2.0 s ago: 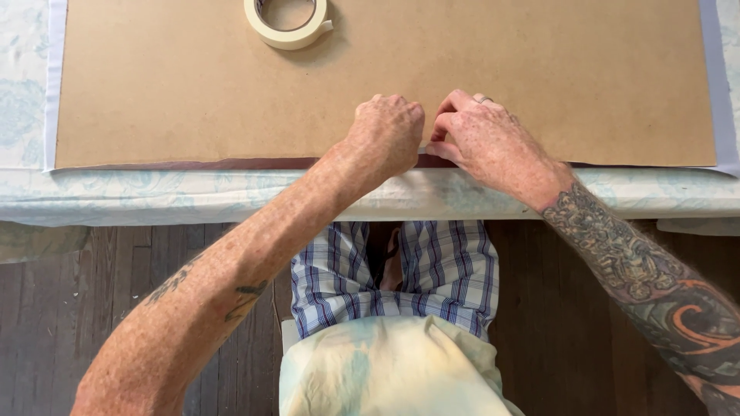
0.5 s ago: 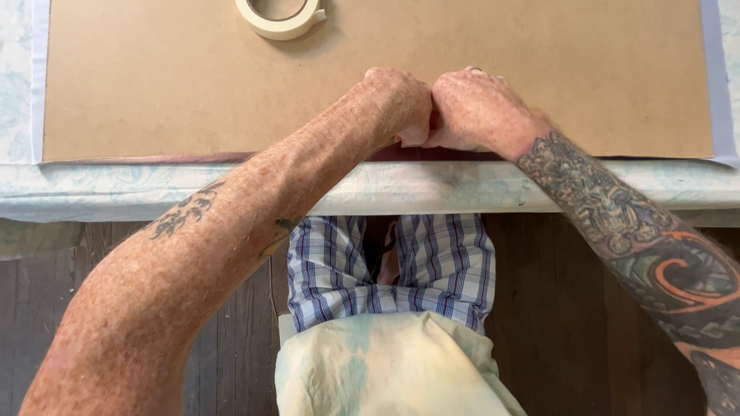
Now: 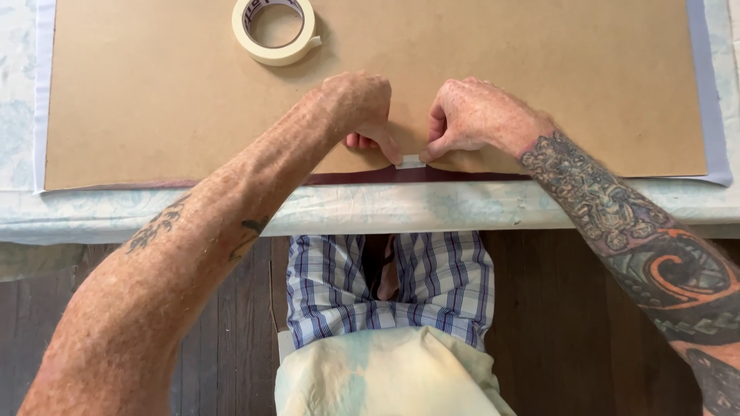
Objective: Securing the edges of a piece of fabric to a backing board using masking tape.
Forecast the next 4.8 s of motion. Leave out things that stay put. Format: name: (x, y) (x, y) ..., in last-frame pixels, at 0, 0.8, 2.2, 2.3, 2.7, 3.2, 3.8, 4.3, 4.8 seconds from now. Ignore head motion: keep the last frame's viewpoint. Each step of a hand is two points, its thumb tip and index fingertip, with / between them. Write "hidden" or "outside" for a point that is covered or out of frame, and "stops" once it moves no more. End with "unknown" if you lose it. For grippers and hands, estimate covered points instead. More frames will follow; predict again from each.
roll of masking tape: (274, 27) (274, 27) (274, 27) (274, 27) (288, 38) (298, 58) (329, 57) (275, 6) (272, 27)
short strip of masking tape: hidden hidden hidden hidden hidden (361, 72) (367, 40) outside outside
left hand: (401, 170)/(365, 149) (397, 171)/(377, 144) (384, 116)/(370, 90) (333, 78)/(327, 43) (317, 74)/(321, 36) (342, 79)/(349, 68) (353, 32)/(362, 36) (323, 31)/outside outside
right hand: (428, 161)/(444, 154) (434, 167)/(446, 151) (439, 140)/(442, 126) (427, 126)/(428, 107) (323, 63)/(327, 23) (370, 71)/(367, 46) (369, 39)/(371, 35) outside outside

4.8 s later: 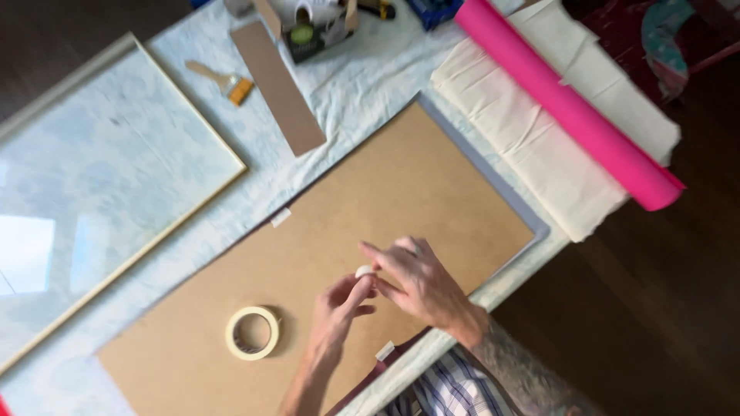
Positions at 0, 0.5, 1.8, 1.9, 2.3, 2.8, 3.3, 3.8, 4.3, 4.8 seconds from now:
short strip of masking tape: (365, 273) (485, 218) (495, 146) (495, 146) (494, 146) (490, 151) (489, 152) (489, 151) (484, 156) (490, 147)
maroon fabric with pale lavender underside: (391, 358) (391, 358) (391, 358) (391, 358) (463, 206) stops
left hand: (368, 278)/(378, 283) (488, 216)/(482, 226) (464, 143)/(474, 146) (460, 143)/(472, 146) (466, 141)/(474, 146) (475, 155)/(476, 149) (477, 160)/(475, 149) (472, 158)/(479, 148) (472, 154)/(479, 147) (494, 158)/(482, 144)
right hand: (368, 282)/(362, 244) (530, 236)/(541, 206) (505, 147)/(505, 144) (504, 147)/(504, 144) (504, 148)/(503, 144) (501, 150)/(500, 148) (499, 151)/(498, 150) (499, 149)/(499, 149) (490, 154)/(508, 149) (497, 154)/(504, 145)

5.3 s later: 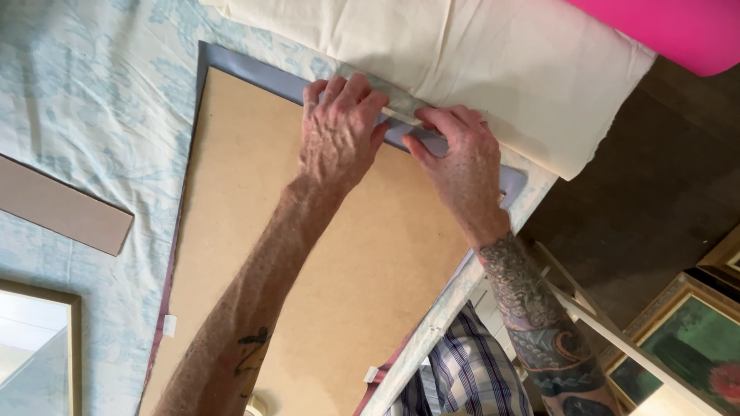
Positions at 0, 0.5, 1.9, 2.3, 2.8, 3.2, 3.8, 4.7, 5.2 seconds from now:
short strip of masking tape: (400, 117) (403, 124) (372, 164) (374, 166) (374, 168) stops
maroon fabric with pale lavender underside: (399, 133) (397, 134) (374, 154) (375, 153) (377, 158) stops
left hand: (386, 129)/(379, 109) (376, 108)/(380, 119) (354, 146)/(362, 153) (362, 150)/(361, 160) (362, 157)/(363, 161) (361, 160)/(362, 162) (364, 159)/(362, 162) (365, 162)/(360, 167) (363, 158)/(371, 161)
right hand: (407, 141)/(415, 118) (408, 133)/(411, 119) (378, 161)/(382, 171) (380, 164)/(380, 171) (381, 167)/(380, 170) (384, 167)/(377, 170) (382, 168)/(378, 171) (383, 170)/(379, 171) (385, 170)/(384, 171)

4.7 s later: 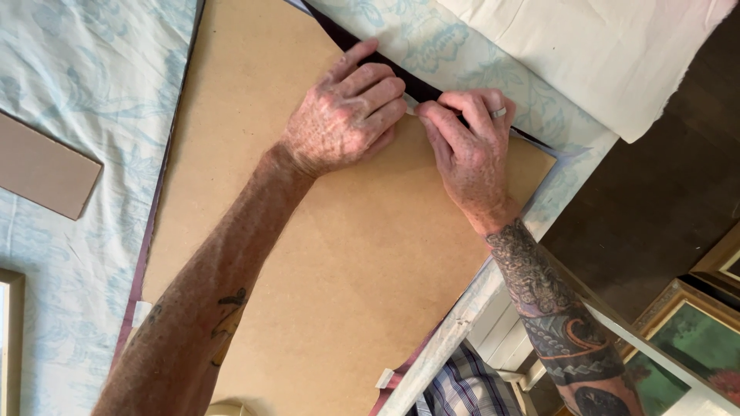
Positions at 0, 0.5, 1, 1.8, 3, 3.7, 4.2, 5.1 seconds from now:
short strip of masking tape: (412, 107) (418, 110) (417, 108) (416, 111) (425, 114) (416, 109) (411, 113) (377, 187)
maroon fabric with pale lavender underside: (421, 90) (426, 91) (424, 92) (423, 93) (430, 99) (426, 86) (418, 66) (388, 388)
left hand: (404, 97)/(396, 105) (405, 87)/(413, 93) (405, 91)/(407, 97) (395, 93)/(399, 104) (415, 135)/(423, 102) (398, 142)/(416, 102) (395, 136)/(395, 103) outside
right hand: (425, 109)/(419, 113) (427, 109)/(425, 112) (422, 110)/(426, 114) (430, 112)/(424, 120) (435, 138)/(422, 118) (435, 138)/(427, 116) (433, 141)/(411, 123) outside

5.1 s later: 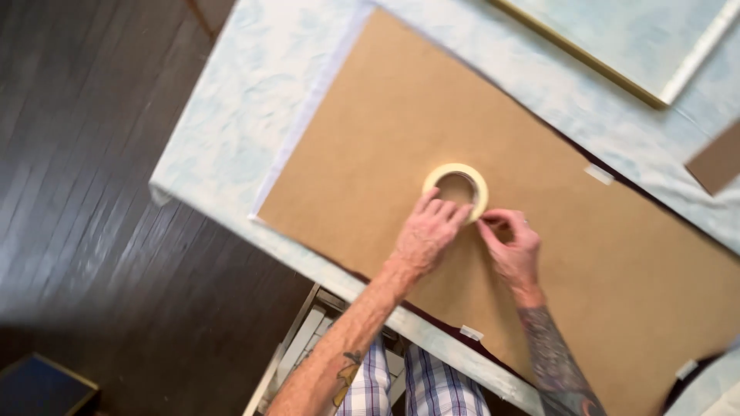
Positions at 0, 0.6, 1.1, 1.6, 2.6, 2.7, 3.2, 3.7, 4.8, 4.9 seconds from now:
roll of masking tape: (456, 194) (423, 231) (458, 234) (465, 234) (468, 219) (447, 208) (464, 217) stops
short strip of masking tape: hidden (456, 234) (498, 237) (508, 236) (527, 236) (551, 229) (499, 215) (326, 150) (273, 99) (279, 87)
left hand: (456, 221)/(468, 209) (442, 240)/(455, 227) (481, 242)/(481, 235) (488, 237)/(486, 235) (495, 217)/(497, 216) (492, 219)/(498, 208) (487, 239)/(488, 231) (305, 149)/(341, 161) (270, 111)/(272, 108) (255, 133)/(250, 125)
right hand: (477, 222)/(483, 215) (474, 232)/(469, 216) (485, 247)/(496, 216) (493, 242)/(502, 217) (517, 232)/(525, 229) (533, 235)/(547, 217) (490, 223)/(491, 197) (342, 158)/(303, 115) (277, 88)/(277, 90) (285, 78)/(284, 78)

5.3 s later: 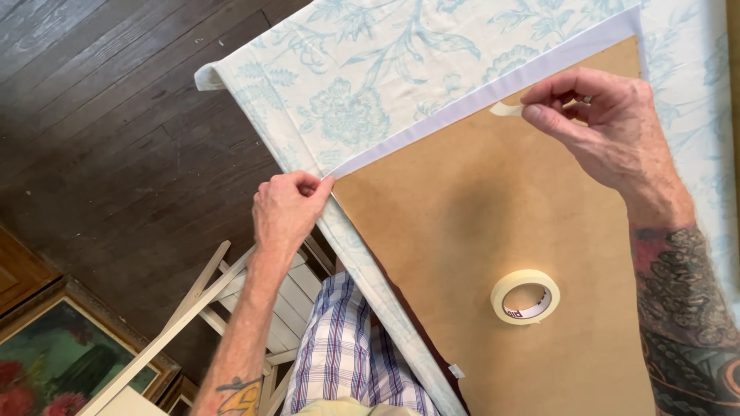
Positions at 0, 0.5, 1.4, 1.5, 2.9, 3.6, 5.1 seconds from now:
short strip of masking tape: (506, 110) (503, 129) (514, 136) (514, 139) (455, 73) (455, 73) (462, 71)
maroon fabric with pale lavender underside: (439, 120) (443, 118) (447, 114) (449, 113) (474, 88) stops
left hand: (332, 181)/(323, 191) (323, 181)/(323, 193) (327, 189)/(330, 194) (332, 197)/(331, 193) (446, 78)/(444, 82) (451, 80)/(443, 83) (458, 81)/(455, 69)
right hand: (527, 109)/(526, 103) (524, 127)/(520, 127) (534, 134)/(531, 135) (534, 137)/(531, 138) (463, 72)/(464, 68) (468, 68)/(466, 73) (479, 65)/(479, 67)

